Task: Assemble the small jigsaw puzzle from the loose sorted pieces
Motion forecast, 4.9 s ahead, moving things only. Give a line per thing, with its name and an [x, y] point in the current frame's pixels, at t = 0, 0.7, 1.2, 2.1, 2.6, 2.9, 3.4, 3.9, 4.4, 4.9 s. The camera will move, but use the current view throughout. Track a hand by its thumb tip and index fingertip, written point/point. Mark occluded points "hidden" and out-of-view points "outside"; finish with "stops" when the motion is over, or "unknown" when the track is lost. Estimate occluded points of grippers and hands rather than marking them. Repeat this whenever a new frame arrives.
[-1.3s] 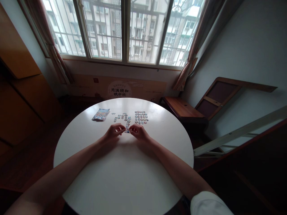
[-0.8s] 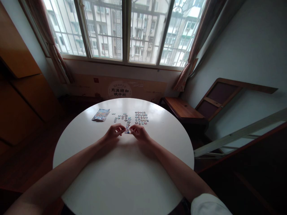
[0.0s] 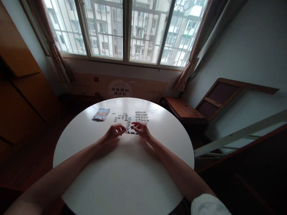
small dark jigsaw piece: [132, 127] [139, 123] [140, 123] [139, 131] stops
left hand: [127, 131]/[126, 131] [126, 131]/[128, 130] [126, 132]/[129, 132] [128, 141]/[132, 134] [128, 141]/[132, 134] [128, 141]/[133, 134] [128, 141]/[133, 134] [128, 141]/[133, 134] [128, 141]/[133, 134] [127, 136]/[130, 129]
right hand: [133, 127]/[131, 124] [140, 121]/[139, 118] [140, 123]/[139, 122] [139, 130]/[138, 129] [139, 131]/[138, 130] [139, 131]/[138, 130] [138, 131]/[138, 130] [139, 129]/[138, 129] [141, 125]/[140, 126] [140, 128]/[140, 130]

